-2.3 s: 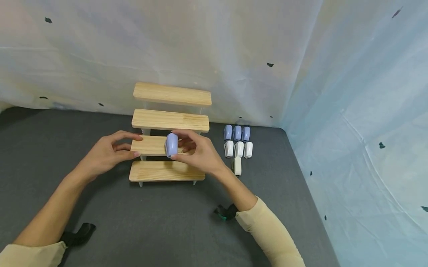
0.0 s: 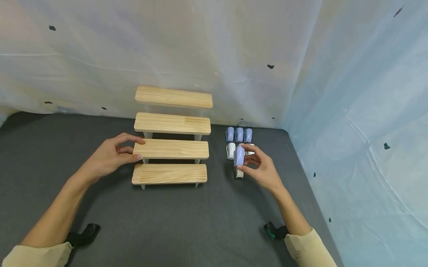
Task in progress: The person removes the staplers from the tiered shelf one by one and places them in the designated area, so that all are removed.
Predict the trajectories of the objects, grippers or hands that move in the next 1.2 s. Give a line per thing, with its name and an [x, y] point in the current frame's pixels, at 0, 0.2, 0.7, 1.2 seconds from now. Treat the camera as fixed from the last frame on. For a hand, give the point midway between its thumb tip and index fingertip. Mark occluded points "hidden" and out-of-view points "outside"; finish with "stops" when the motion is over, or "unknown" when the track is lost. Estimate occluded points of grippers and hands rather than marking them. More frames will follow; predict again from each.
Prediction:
light blue mini stapler: [239, 156] [243, 157] [250, 162] [251, 167]
right hand: [237, 158] [241, 158] [247, 163] [249, 167]

